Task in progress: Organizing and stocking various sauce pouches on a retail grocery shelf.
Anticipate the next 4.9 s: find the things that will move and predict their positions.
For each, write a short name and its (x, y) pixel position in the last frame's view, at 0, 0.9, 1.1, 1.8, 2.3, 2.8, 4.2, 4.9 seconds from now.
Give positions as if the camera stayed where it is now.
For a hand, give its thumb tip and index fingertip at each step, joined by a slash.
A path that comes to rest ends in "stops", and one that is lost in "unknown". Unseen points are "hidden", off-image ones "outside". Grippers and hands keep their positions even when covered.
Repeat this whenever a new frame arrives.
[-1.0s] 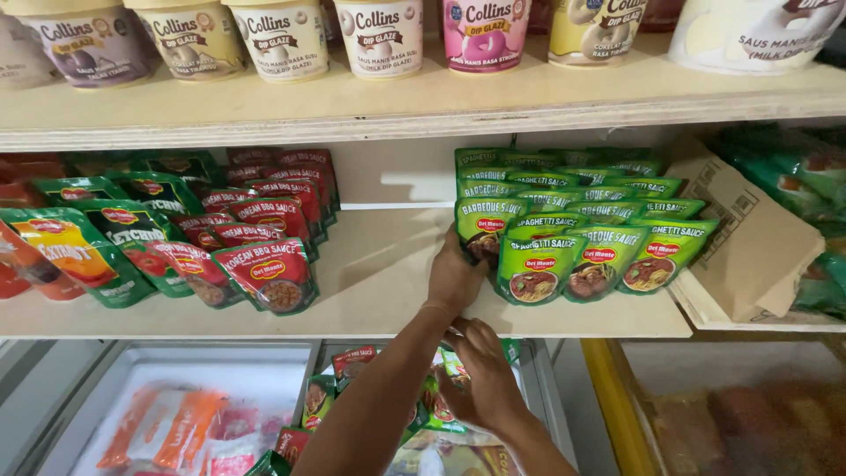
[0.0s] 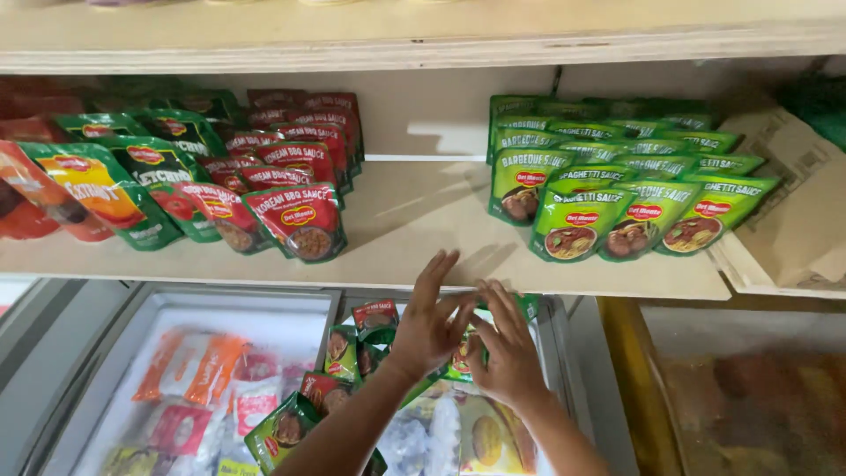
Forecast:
green Del Monte spaghetti sauce pouch: (459, 357) (459, 357) (459, 357) (453, 421) (434, 409) (427, 395) (460, 373) (474, 292)
left hand: (473, 309)/(470, 297) (399, 400)/(396, 375) (397, 402)/(395, 383) (407, 378)/(418, 389) (404, 384)/(424, 385) (371, 350)/(393, 353) (420, 370)/(429, 356) (459, 289)/(464, 276)
right hand: (474, 337)/(469, 311) (411, 391)/(415, 369) (413, 384)/(410, 365) (437, 361)/(436, 371) (396, 408)/(385, 385) (392, 403)/(397, 394) (423, 397)/(438, 381) (503, 343)/(479, 343)

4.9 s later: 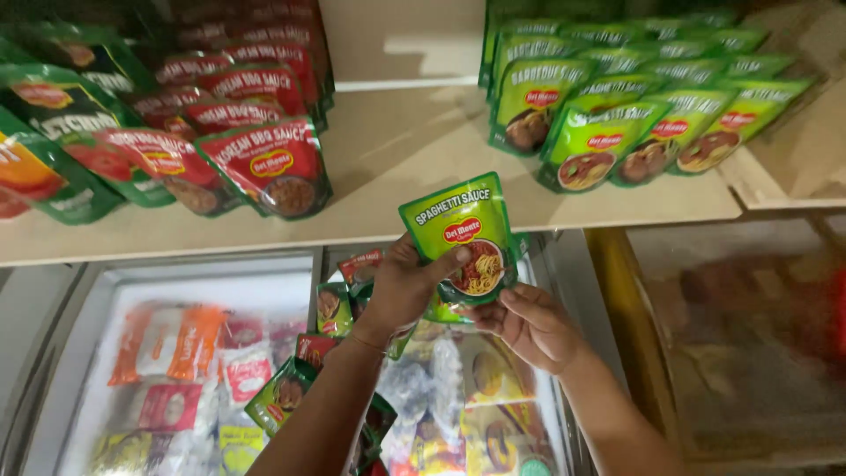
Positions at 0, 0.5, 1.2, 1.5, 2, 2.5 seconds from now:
green Del Monte spaghetti sauce pouch: (461, 242) (490, 149) (487, 154) (495, 158) (513, 153) (516, 146)
left hand: (464, 252)/(466, 236) (493, 140)/(490, 123) (483, 140)/(485, 122) (492, 142)/(493, 124) (510, 158)/(470, 109) (530, 173)/(479, 112)
right hand: (511, 303)/(483, 304) (528, 290)/(500, 272) (523, 314)/(496, 300) (514, 317)/(489, 305) (514, 322)/(490, 308) (488, 329)/(465, 317)

